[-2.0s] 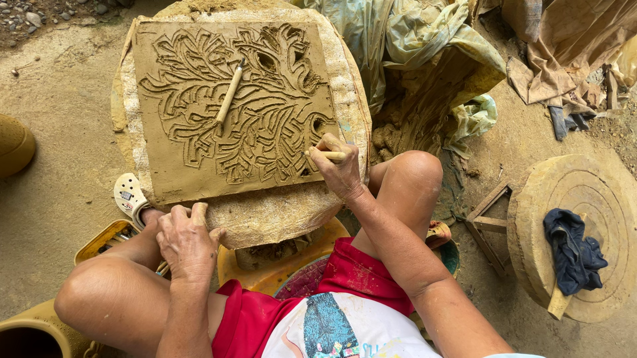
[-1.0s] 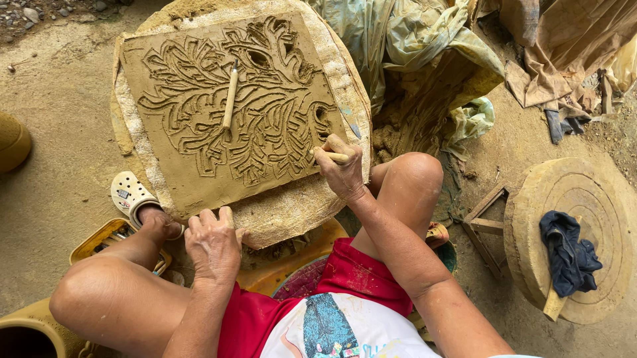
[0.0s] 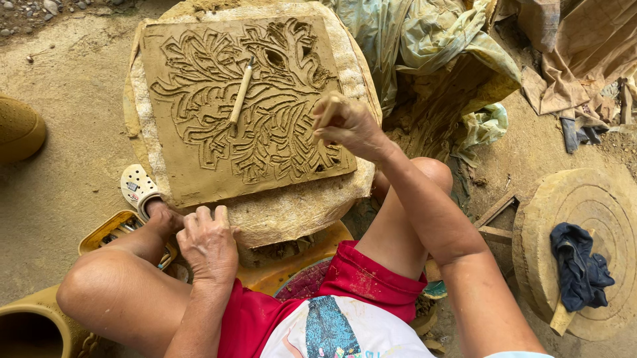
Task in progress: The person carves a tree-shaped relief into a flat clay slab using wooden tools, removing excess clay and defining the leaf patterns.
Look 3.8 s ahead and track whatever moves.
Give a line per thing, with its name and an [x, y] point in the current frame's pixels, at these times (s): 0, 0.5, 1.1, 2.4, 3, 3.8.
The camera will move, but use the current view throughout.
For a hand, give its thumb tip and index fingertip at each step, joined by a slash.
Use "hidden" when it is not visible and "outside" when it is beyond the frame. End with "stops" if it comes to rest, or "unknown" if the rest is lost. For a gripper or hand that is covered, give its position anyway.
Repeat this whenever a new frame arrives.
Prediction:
wooden carving tool: [326, 115] [295, 128] [283, 135] [296, 125] [303, 127] [282, 177]
left hand: [231, 230]/[217, 211] [228, 224]/[193, 198] [217, 224]/[185, 194] [217, 223]/[185, 192] [219, 223]/[187, 193] [258, 206]/[241, 189]
right hand: [315, 128]/[319, 120] [285, 144]/[289, 131] [276, 149]/[284, 137] [285, 138]/[293, 128] [294, 128]/[302, 121] [269, 191]/[274, 185]

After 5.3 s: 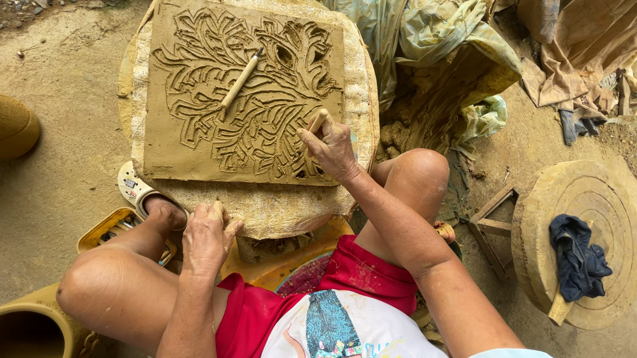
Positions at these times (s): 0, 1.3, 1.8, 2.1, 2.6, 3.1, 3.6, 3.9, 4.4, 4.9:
wooden carving tool: [315, 125] [341, 135] [327, 135] [324, 133] [327, 133] [314, 186] [349, 133] [335, 141] [329, 140] [323, 133]
left hand: [241, 224]/[223, 221] [273, 227]/[264, 229] [281, 236]/[276, 226] [285, 240]/[280, 229] [288, 239]/[281, 228] [285, 222]/[282, 201] [276, 219]/[267, 224] [277, 233]/[273, 224] stops
right hand: [302, 129]/[308, 130] [325, 131]/[330, 139] [312, 135]/[321, 140] [310, 133]/[320, 138] [312, 132]/[318, 137] [299, 206]/[305, 201] [331, 136]/[331, 141] [317, 141]/[329, 146] [313, 140]/[324, 146] [309, 136]/[318, 142]

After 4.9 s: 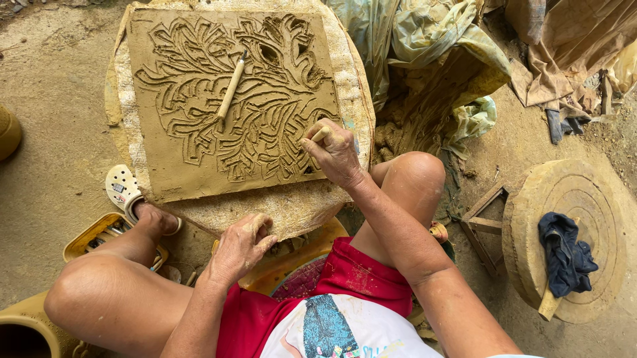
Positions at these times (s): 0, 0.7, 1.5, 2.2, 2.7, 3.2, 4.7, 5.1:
wooden carving tool: [318, 135] [344, 133] [313, 159] [282, 170] [279, 171] [277, 180] [297, 150] [272, 180]
left hand: [276, 239]/[267, 227] [257, 227]/[244, 231] [223, 201]/[220, 206] [228, 223]/[195, 197] [224, 222]/[194, 197] [225, 221]/[195, 196] [225, 189]/[217, 183] [241, 196]/[233, 184]
right hand: [304, 138]/[314, 144] [333, 132]/[333, 137] [306, 171]/[302, 167] [272, 176]/[270, 173] [265, 176]/[268, 173] [268, 182]/[268, 180] [269, 156]/[288, 158] [261, 202]/[254, 188]

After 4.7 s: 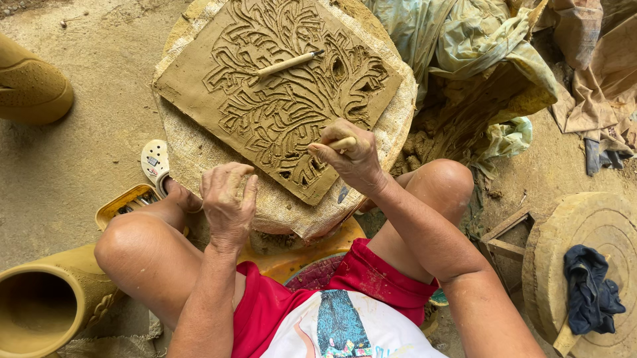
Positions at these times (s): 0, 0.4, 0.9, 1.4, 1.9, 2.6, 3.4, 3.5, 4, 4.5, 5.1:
wooden carving tool: [336, 145] [311, 169] [340, 138] [341, 136] [343, 134] [353, 184] [341, 155] stops
left hand: [258, 175]/[252, 168] [277, 182]/[271, 170] [238, 171]/[229, 177] [238, 191]/[214, 162] [240, 192]/[220, 174] [229, 185]/[210, 173] [249, 202]/[227, 189] [254, 204]/[232, 191] [265, 207]/[241, 194] [266, 207]/[244, 196] [270, 208]/[247, 198]
right hand: [309, 147]/[326, 151] [299, 190]/[293, 175] [325, 147]/[323, 143] [324, 140]/[327, 140] [326, 138]/[325, 139] [338, 185]/[337, 179] [328, 155]/[335, 151] [329, 155]/[335, 150] [332, 152]/[341, 153] [331, 154]/[339, 151] [333, 156]/[332, 148]

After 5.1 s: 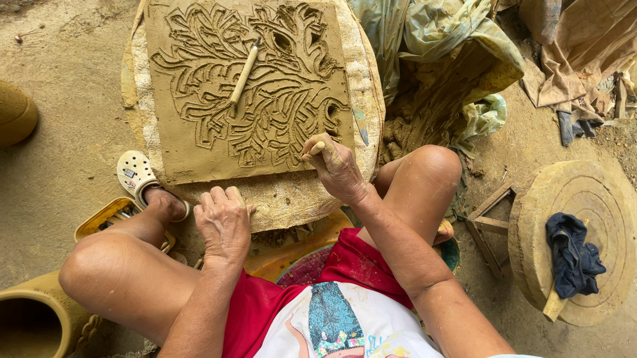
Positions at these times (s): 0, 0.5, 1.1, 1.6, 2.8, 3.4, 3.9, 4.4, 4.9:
wooden carving tool: [315, 150] [326, 181] [340, 154] [320, 148] [321, 149] [328, 148] [322, 148] [318, 152] [342, 151]
left hand: [251, 210]/[225, 202] [279, 205]/[262, 193] [276, 206]/[263, 212] [269, 215]/[263, 207] [269, 216]/[265, 206] [270, 216]/[266, 207] [269, 216]/[265, 207] [268, 217]/[265, 208] [268, 210]/[265, 209]
right hand: [306, 152]/[303, 144] [307, 187]/[313, 184] [329, 157]/[333, 153] [307, 150]/[318, 151] [309, 150]/[315, 150] [313, 147]/[320, 147] [308, 146]/[314, 146] [307, 148]/[317, 154] [329, 148]/[333, 152]

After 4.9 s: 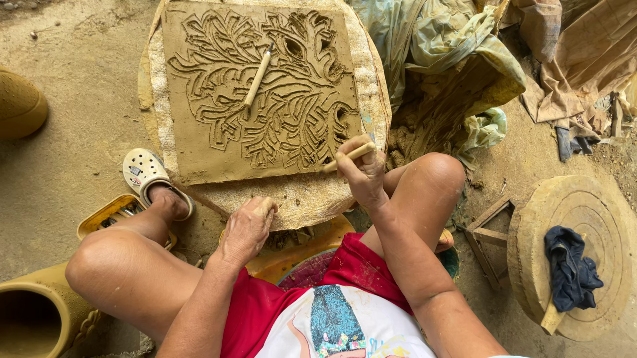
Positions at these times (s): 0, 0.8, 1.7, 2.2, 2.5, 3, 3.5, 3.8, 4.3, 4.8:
wooden carving tool: [349, 156] [334, 158] [337, 161] [333, 141] [335, 186] [358, 181] [372, 152] [367, 148] [382, 147] [391, 148]
left hand: [274, 211]/[271, 210] [281, 217]/[275, 209] [285, 216]/[279, 211] [284, 216]/[279, 211] [291, 217]/[285, 209] [300, 222]/[295, 221] [294, 231]/[291, 224] [289, 216]/[288, 213] [293, 218]/[290, 218] [255, 205]/[252, 205]
right hand: [337, 153]/[341, 156] [323, 158]/[328, 157] [323, 158]/[328, 161] [320, 142]/[327, 151] [323, 188]/[326, 191] [352, 182]/[349, 182] [363, 149]/[363, 146] [355, 148]/[355, 146] [374, 145]/[378, 139] [381, 146]/[385, 144]

